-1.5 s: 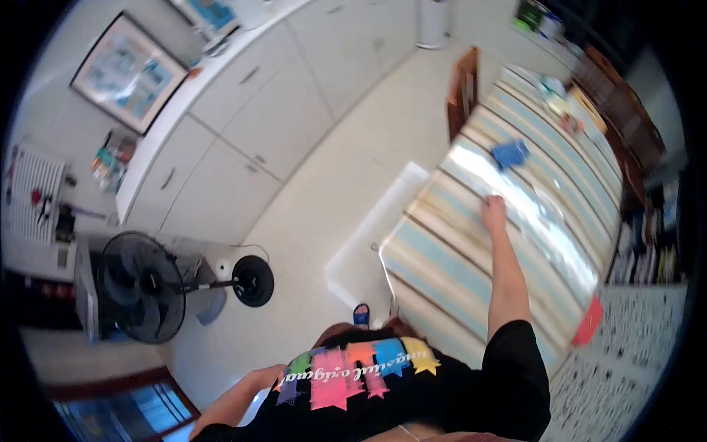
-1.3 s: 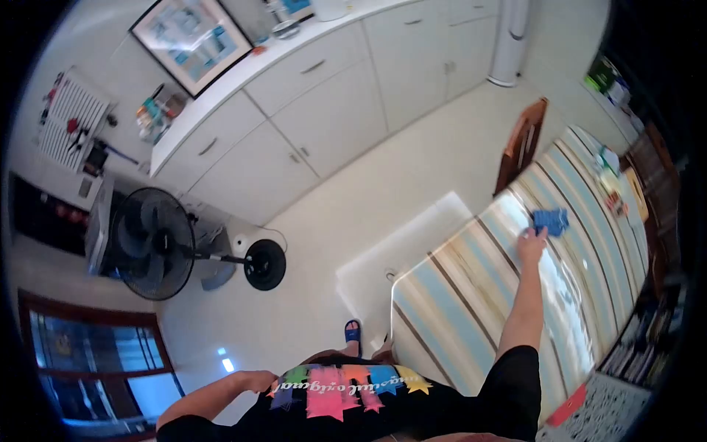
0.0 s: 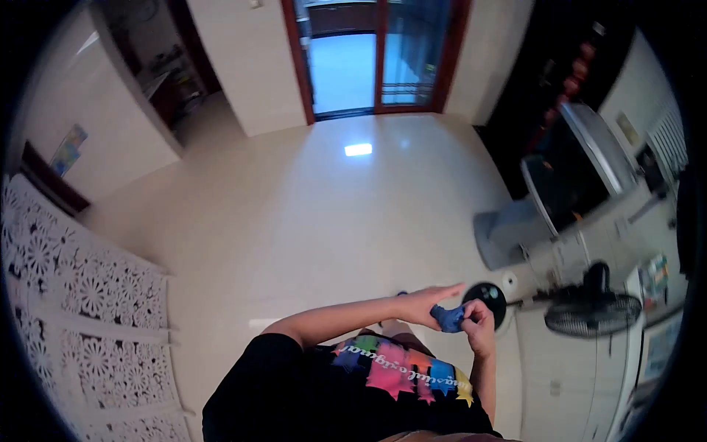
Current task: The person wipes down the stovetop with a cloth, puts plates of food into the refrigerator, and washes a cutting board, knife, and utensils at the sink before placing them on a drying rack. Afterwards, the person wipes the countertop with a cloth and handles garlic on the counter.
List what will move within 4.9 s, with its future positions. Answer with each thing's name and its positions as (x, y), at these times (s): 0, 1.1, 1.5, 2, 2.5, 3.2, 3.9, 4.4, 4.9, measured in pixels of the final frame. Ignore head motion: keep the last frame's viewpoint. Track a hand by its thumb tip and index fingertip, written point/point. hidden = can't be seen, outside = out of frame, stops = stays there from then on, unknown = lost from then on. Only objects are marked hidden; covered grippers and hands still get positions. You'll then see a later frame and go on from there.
blue cleaning cloth: (449, 317) (399, 121) (409, 77) (386, 57) (374, 37) (346, 53) (352, 41) (353, 44) (359, 41)
left hand: (443, 322)/(460, 288) (394, 128)/(394, 125) (406, 78)/(406, 79) (379, 56)/(375, 58) (367, 63)/(361, 65) (355, 67)/(351, 72) (353, 67)/(342, 69) (354, 78)/(340, 77) (356, 76)/(345, 74)
right hand: (462, 322)/(468, 317) (412, 122)/(411, 118) (416, 79)/(409, 82) (389, 58)/(386, 60) (374, 45)/(375, 42) (344, 62)/(342, 57) (351, 48)/(349, 46) (356, 50)/(352, 48) (362, 46)/(359, 45)

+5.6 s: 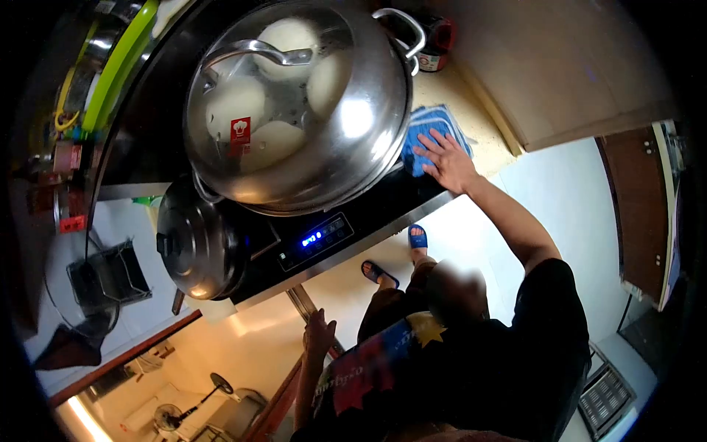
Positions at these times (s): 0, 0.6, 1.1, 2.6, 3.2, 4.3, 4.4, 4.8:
blue cleaning cloth: (435, 140) (438, 169) (287, 191) (394, 204) (325, 235) (239, 295) (259, 284) (415, 188)
left hand: (335, 321)/(320, 309) (326, 317)/(310, 306) (267, 306)/(248, 301) (268, 301)/(254, 299) (268, 303)/(255, 298) (287, 339)/(279, 332) (284, 336)/(277, 328) (295, 314)/(284, 301)
right hand: (426, 166)/(418, 149) (427, 192)/(424, 169) (274, 216)/(268, 195) (377, 228)/(376, 207) (331, 265)/(320, 247) (254, 315)/(241, 306) (272, 305)/(259, 293) (403, 203)/(407, 183)

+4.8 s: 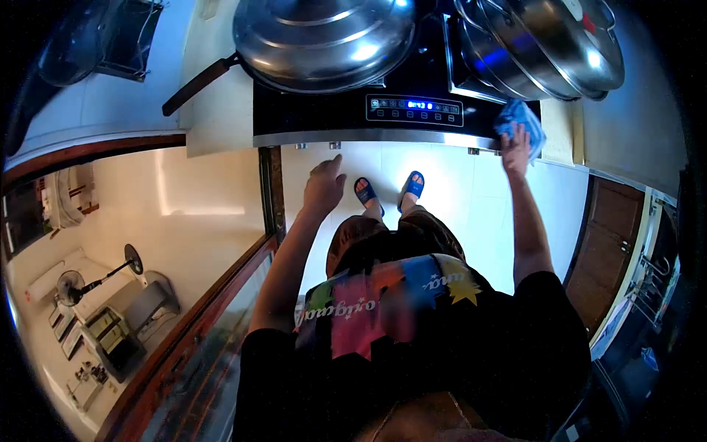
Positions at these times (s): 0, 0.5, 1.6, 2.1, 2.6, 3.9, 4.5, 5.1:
blue cleaning cloth: (519, 129) (540, 130) (549, 134) (548, 135) (547, 135) (553, 112) (551, 120) (550, 126)
left hand: (344, 178)/(338, 157) (382, 145)/(385, 113) (393, 144)/(397, 112) (387, 144)/(384, 114) (418, 143)/(427, 114) (425, 172)/(433, 141) (405, 181)/(401, 158) (212, 117)/(182, 100)
right hand: (502, 134)/(514, 122) (524, 130)/(536, 120) (535, 138)/(545, 128) (534, 139)/(544, 128) (534, 139)/(544, 129) (540, 110)/(548, 101) (536, 126)/(546, 113) (541, 146)/(555, 137)

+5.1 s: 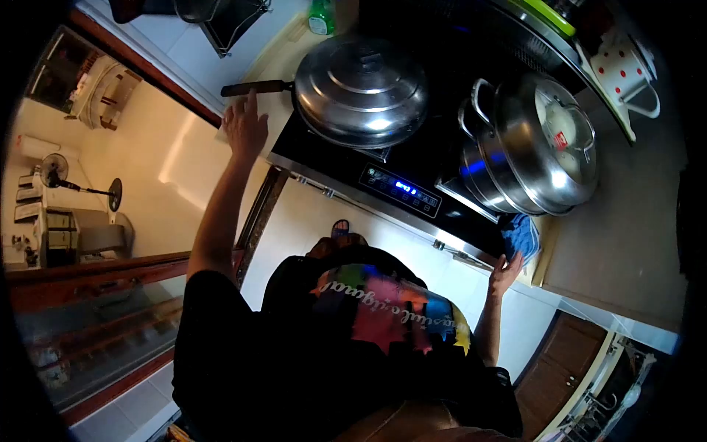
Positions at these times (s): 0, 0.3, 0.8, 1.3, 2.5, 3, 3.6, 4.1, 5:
left hand: (263, 116)/(254, 90) (266, 100)/(267, 77) (275, 91)/(268, 85) (272, 88)/(269, 83) (304, 151)/(298, 145) (422, 251)/(412, 246) (492, 361)/(491, 354) (529, 380)/(529, 374) (593, 371)/(592, 368)
right hand: (504, 255)/(520, 251) (484, 253)/(498, 250) (468, 263)/(477, 263) (456, 264)/(465, 266) (491, 283)/(491, 282) (449, 332)/(446, 334) (425, 395)/(421, 393) (472, 413)/(468, 411) (549, 406)/(546, 407)

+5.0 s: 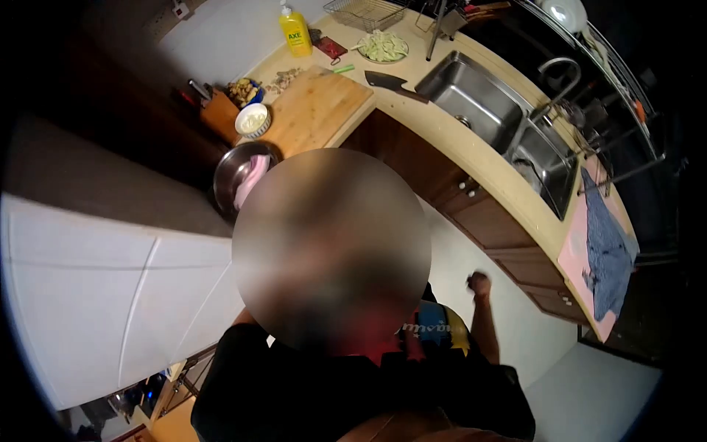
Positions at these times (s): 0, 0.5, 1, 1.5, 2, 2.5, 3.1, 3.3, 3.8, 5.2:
plate of cut cauliflower: (382, 46) (382, 46) (382, 53) (383, 51) (382, 52) (387, 53) (356, 87) (343, 109) (342, 113) (360, 127)
left hand: (354, 251)/(352, 243) (355, 148)/(353, 147) (353, 63)/(350, 59) (360, 49)/(359, 50) (365, 48)/(361, 52) (366, 47)/(362, 53) (336, 92)/(331, 92) (337, 117)/(326, 115) (353, 117)/(335, 125) (394, 128)/(367, 140)
right hand: (473, 274)/(470, 282) (431, 80)/(428, 83) (399, 54)/(397, 58) (398, 52)/(398, 55) (398, 51)/(400, 52) (407, 54)/(409, 53) (387, 76)/(378, 72) (375, 80)/(365, 79) (359, 78)/(347, 84) (361, 101)/(348, 108)

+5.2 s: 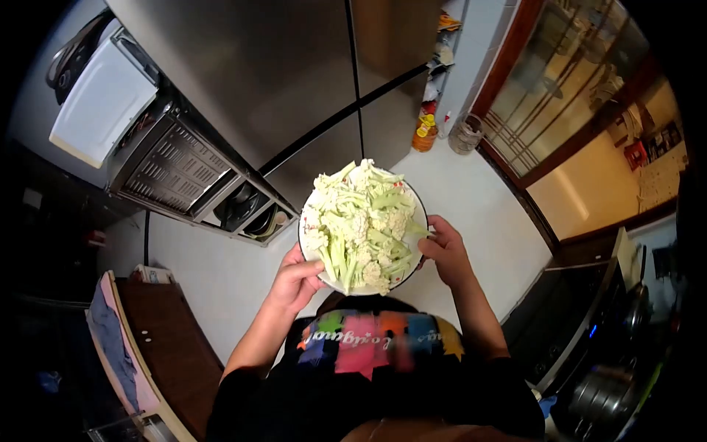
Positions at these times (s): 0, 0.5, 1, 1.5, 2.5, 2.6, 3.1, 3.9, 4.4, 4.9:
plate of cut cauliflower: (362, 230) (362, 232) (336, 219) (339, 216) (305, 207) (313, 205) (327, 193) (328, 192) (306, 184) (301, 178)
steel refrigerator door with control panel: (395, 39) (395, 39) (577, 50) (597, 46) hidden hidden hidden hidden hidden hidden
steel refrigerator door with magnets: (260, 66) (260, 66) (260, 66) (260, 66) (260, 66) (260, 66) (260, 66) (203, 53) (184, 95) (117, 231)
left hand: (325, 262)/(328, 230) (337, 291)/(326, 255) (305, 279)/(303, 247) (292, 269)/(303, 236) (245, 237)/(280, 204) (252, 233)/(288, 200) (270, 213)/(303, 186) (291, 164)/(329, 166) (264, 215)/(302, 213) (220, 314)/(229, 309)
right hand: (420, 240)/(416, 222) (442, 136)/(422, 143) (497, 147)/(469, 148) (517, 208)/(493, 201) (457, 329)/(457, 324) (419, 310)/(426, 287) (365, 270)/(389, 219) (343, 282)/(380, 228) (339, 271)/(364, 212) (381, 228)/(369, 182)

